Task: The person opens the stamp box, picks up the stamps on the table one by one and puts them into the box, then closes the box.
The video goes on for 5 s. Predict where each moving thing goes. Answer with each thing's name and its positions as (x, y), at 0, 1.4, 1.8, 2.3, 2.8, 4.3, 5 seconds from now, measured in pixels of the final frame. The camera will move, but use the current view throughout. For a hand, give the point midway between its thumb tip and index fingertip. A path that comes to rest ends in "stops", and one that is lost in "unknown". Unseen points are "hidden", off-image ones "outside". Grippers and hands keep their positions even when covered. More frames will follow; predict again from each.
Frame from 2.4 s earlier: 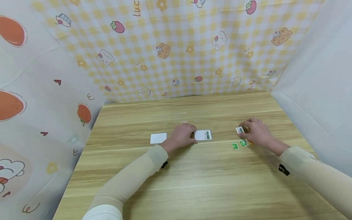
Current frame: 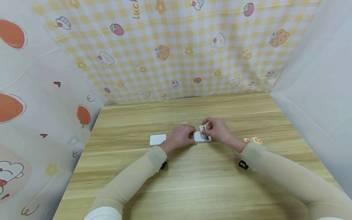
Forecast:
white stamp with dark green picture: (203, 129) (198, 134) (199, 135) stops
left hand: (195, 139) (193, 140) (194, 139) (194, 139) (194, 139) (187, 139) (179, 140)
right hand: (200, 130) (195, 135) (195, 136) (195, 136) (195, 134) (218, 131) (237, 143)

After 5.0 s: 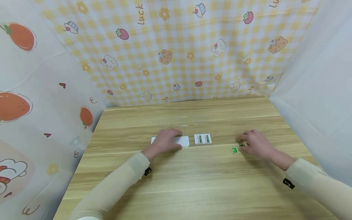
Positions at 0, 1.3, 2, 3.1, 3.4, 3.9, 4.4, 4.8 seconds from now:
green stamp: (241, 144) (240, 144) (222, 133) (186, 137) (183, 139) stops
right hand: (237, 145) (238, 147) (218, 135) (182, 138) (180, 139) (179, 139) (178, 137) (178, 134)

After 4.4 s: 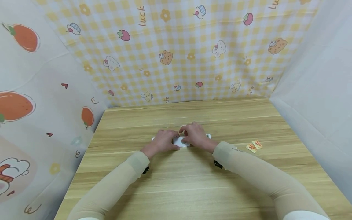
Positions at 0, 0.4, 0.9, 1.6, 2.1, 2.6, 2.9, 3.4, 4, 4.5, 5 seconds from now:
green stamp: (235, 149) (235, 149) (235, 149) (235, 149) (235, 149) (234, 148) (234, 148) (234, 149) (233, 148) (230, 149) (226, 148)
right hand: (178, 137) (179, 134) (183, 135) (208, 138) (227, 141) (230, 149) (231, 150) (232, 152) (231, 152) (228, 150) (226, 147)

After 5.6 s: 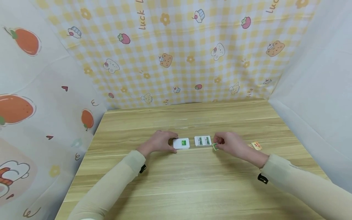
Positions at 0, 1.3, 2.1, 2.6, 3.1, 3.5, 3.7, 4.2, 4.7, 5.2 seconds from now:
green stamp: (216, 147) (179, 139) (177, 142) stops
left hand: (176, 145) (174, 144) (174, 145) (174, 144) (174, 144) (175, 145) (175, 145) (173, 143) (163, 142) (154, 143)
right hand: (214, 147) (176, 140) (175, 142) (175, 142) (176, 141) (180, 138) (185, 138) (200, 137) (225, 141) (243, 147)

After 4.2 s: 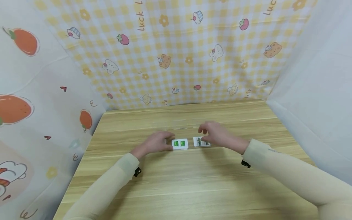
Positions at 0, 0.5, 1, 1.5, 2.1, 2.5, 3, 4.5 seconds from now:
yellow-orange stamp: (249, 150) (249, 150) (249, 150) (249, 148) (245, 147) (244, 146) (243, 146) (222, 137)
left hand: (172, 143) (162, 142) (153, 144) (152, 146) stops
right hand: (199, 137) (224, 141) (241, 148) (245, 152) (242, 150) (241, 149) (239, 150) (218, 139)

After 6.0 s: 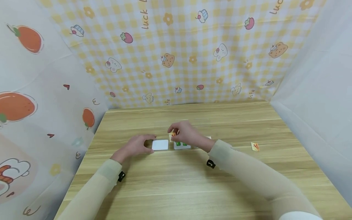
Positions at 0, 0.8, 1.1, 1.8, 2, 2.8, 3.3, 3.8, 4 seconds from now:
yellow-orange stamp: (173, 136) (164, 140) (164, 141) hidden hidden (165, 145) stops
right hand: (167, 137) (160, 143) (161, 144) (160, 142) (159, 141) (167, 135) (183, 136) (206, 136) (217, 137)

